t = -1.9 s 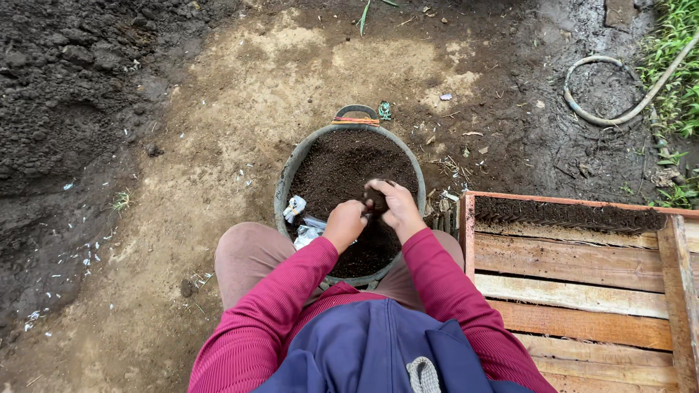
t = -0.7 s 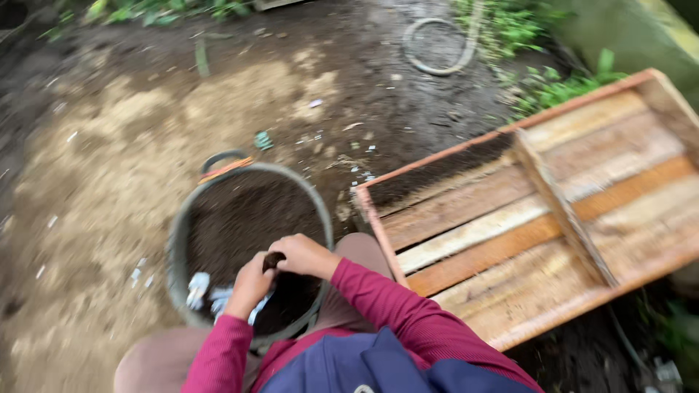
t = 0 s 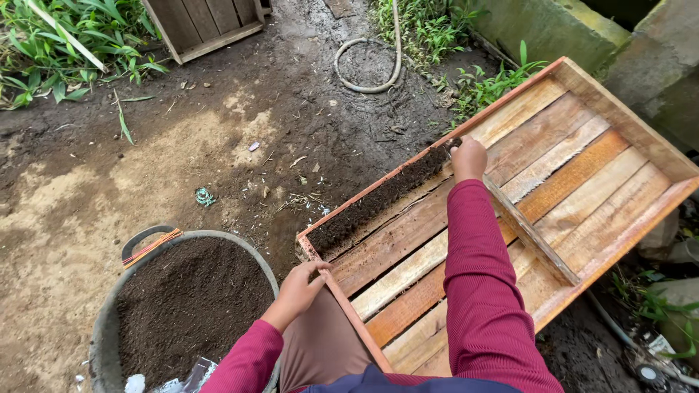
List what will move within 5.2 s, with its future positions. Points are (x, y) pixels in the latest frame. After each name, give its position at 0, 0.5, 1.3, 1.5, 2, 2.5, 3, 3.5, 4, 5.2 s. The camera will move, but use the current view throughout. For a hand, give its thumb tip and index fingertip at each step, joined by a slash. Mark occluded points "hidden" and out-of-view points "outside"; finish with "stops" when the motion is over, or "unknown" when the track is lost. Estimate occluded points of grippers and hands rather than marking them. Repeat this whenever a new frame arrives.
small plastic seedling bag: (453, 144) (440, 148) (436, 153) hidden hidden hidden hidden hidden hidden hidden
left hand: (324, 278)/(330, 266) (287, 280)/(291, 270) (309, 269)/(306, 251) (313, 250)/(304, 236) (318, 250)/(312, 234) (324, 251)/(313, 237) (329, 251)/(314, 237) (336, 252)/(318, 235) (343, 252)/(324, 233) (354, 259)/(336, 235)
right hand: (455, 150)/(460, 146) (445, 152)/(446, 149) (439, 151)/(442, 152) (373, 224)/(366, 219) (332, 265)/(337, 244) (343, 253)/(351, 234) (362, 242)/(376, 223) (372, 228)/(389, 210) (384, 221)/(397, 202) (420, 191)/(428, 178)

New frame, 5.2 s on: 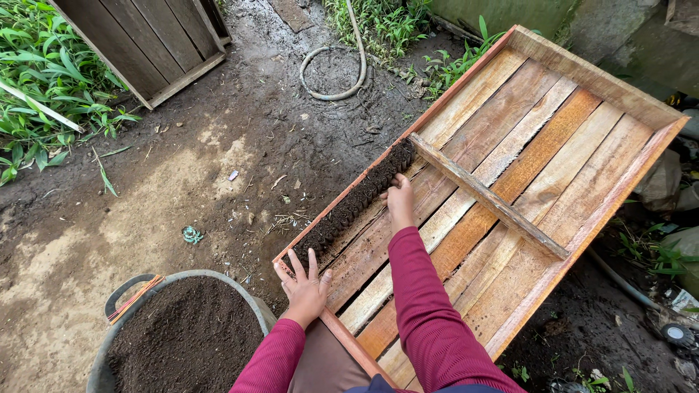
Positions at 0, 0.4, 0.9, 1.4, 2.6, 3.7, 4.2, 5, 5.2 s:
small plastic seedling bag: hidden hidden hidden hidden outside outside outside (169, 392) outside
left hand: (331, 272)/(312, 251) (330, 273)/(312, 250) (330, 271)/(313, 248) (329, 272)/(311, 249) outside outside outside outside outside
right hand: (392, 191)/(398, 175) (401, 185)/(408, 166) (415, 148)/(415, 143) (404, 145)/(405, 142) outside outside outside (107, 386)/outside outside

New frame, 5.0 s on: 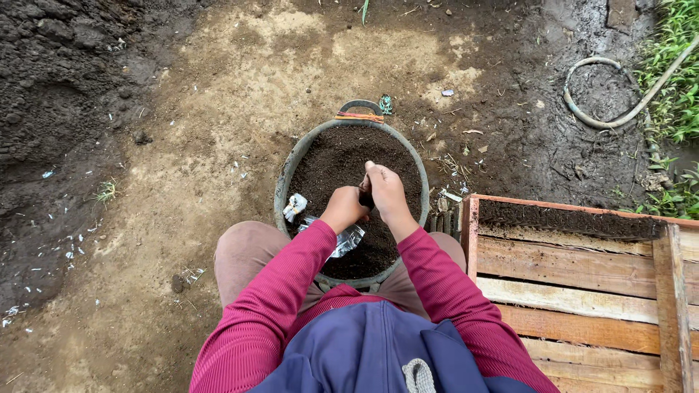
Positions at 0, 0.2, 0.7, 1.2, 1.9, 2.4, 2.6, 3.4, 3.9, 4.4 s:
small plastic seedling bag: (365, 201) (361, 195) (374, 213) (694, 232) outside hidden hidden hidden hidden hidden
left hand: (366, 212)/(363, 213) (364, 209)/(356, 208) (368, 220)/(371, 210) (554, 263)/(564, 252) (524, 237)/(531, 236) (514, 227)/(521, 226) (497, 222)/(504, 221) (355, 231)/(356, 210) (353, 209)/(353, 206) (352, 208)/(347, 211)
right hand: (367, 163)/(362, 183) (362, 179)/(354, 174) (371, 220)/(371, 204) (695, 237)/outside outside outside (679, 225)/(691, 239) (421, 218)/(416, 212) (358, 213)/(358, 204) (363, 221)/(363, 220)

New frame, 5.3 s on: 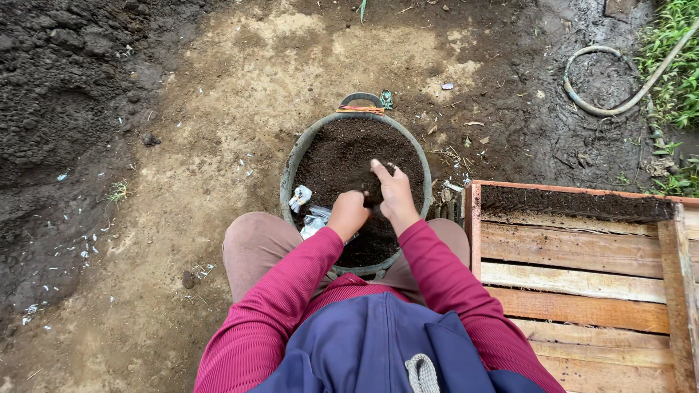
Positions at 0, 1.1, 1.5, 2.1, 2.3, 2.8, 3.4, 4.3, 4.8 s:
small plastic seedling bag: (368, 204) (351, 202) (347, 203) (364, 200) (396, 205) (486, 209) hidden hidden hidden
small plastic seedling bag: hidden hidden hidden hidden hidden hidden (361, 220) (364, 207) (364, 205)
left hand: (368, 206)/(362, 208) (346, 210)/(357, 200) (358, 215)/(358, 202) (372, 212)/(372, 195) (399, 218)/(398, 199) (449, 222)/(459, 207) (360, 215)/(355, 211) (358, 199)/(354, 205) (357, 205)/(364, 200)
right hand: (372, 161)/(373, 168) (364, 210)/(362, 208) (369, 202)/(369, 194) (364, 187)/(363, 164) (402, 210)/(397, 197) (489, 210)/(492, 210) (373, 217)/(376, 203) (368, 209)/(366, 209) (375, 210)/(384, 203)

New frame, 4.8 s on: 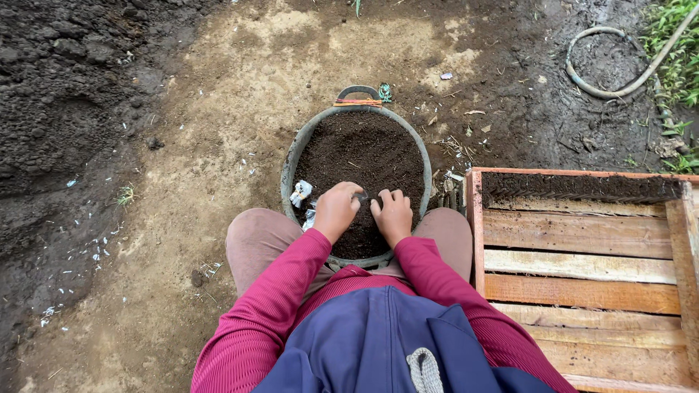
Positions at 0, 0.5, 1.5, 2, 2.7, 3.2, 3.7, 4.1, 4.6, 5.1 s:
small plastic seedling bag: (362, 200) (377, 200) (382, 201) (508, 198) hidden hidden hidden hidden hidden hidden
small plastic seedling bag: hidden hidden hidden hidden (350, 200) (364, 199) (357, 199) (343, 187) (368, 193) (362, 190)
left hand: (355, 200)/(361, 195) (371, 207)/(367, 206) (379, 210)/(382, 203) (469, 217)/(476, 205) (345, 201)/(344, 200) (361, 202)/(359, 190) (349, 193)/(348, 197) (336, 186)/(342, 183) (365, 199)/(364, 198) (361, 203)/(362, 198)
right hand: (373, 204)/(382, 197) (388, 156)/(383, 168) (388, 206)/(385, 193) (508, 203)/(514, 197) (351, 205)/(348, 187) (362, 196)/(364, 192) (358, 205)/(364, 202) (349, 190)/(350, 176) (374, 153)/(373, 163) (365, 176)/(354, 171)

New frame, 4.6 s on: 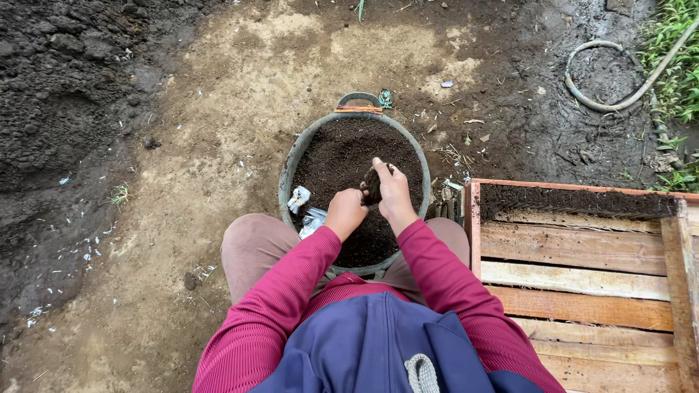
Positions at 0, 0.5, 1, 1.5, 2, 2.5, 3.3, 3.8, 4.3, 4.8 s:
small plastic seedling bag: (366, 200) (360, 198) (400, 209) (509, 216) hidden hidden hidden hidden hidden hidden
small plastic seedling bag: hidden hidden hidden hidden hidden (331, 219) (345, 213) (351, 192) (369, 193) (362, 189)
left hand: (363, 206)/(362, 205) (359, 211)/(360, 206) (392, 219)/(393, 210) (463, 232)/(470, 219) (312, 224)/(314, 201) (330, 208)/(329, 208) (339, 193)/(339, 200) (345, 189)/(349, 186) (364, 201)/(361, 199) (359, 200)/(360, 193)
right hand: (373, 161)/(372, 171) (364, 185)/(353, 179) (404, 214)/(402, 200) (514, 213)/(517, 208) (473, 193)/(477, 186) (337, 218)/(337, 198) (349, 205)/(352, 205) (352, 194)/(355, 187) (382, 149)/(373, 164) (369, 193)/(359, 172)

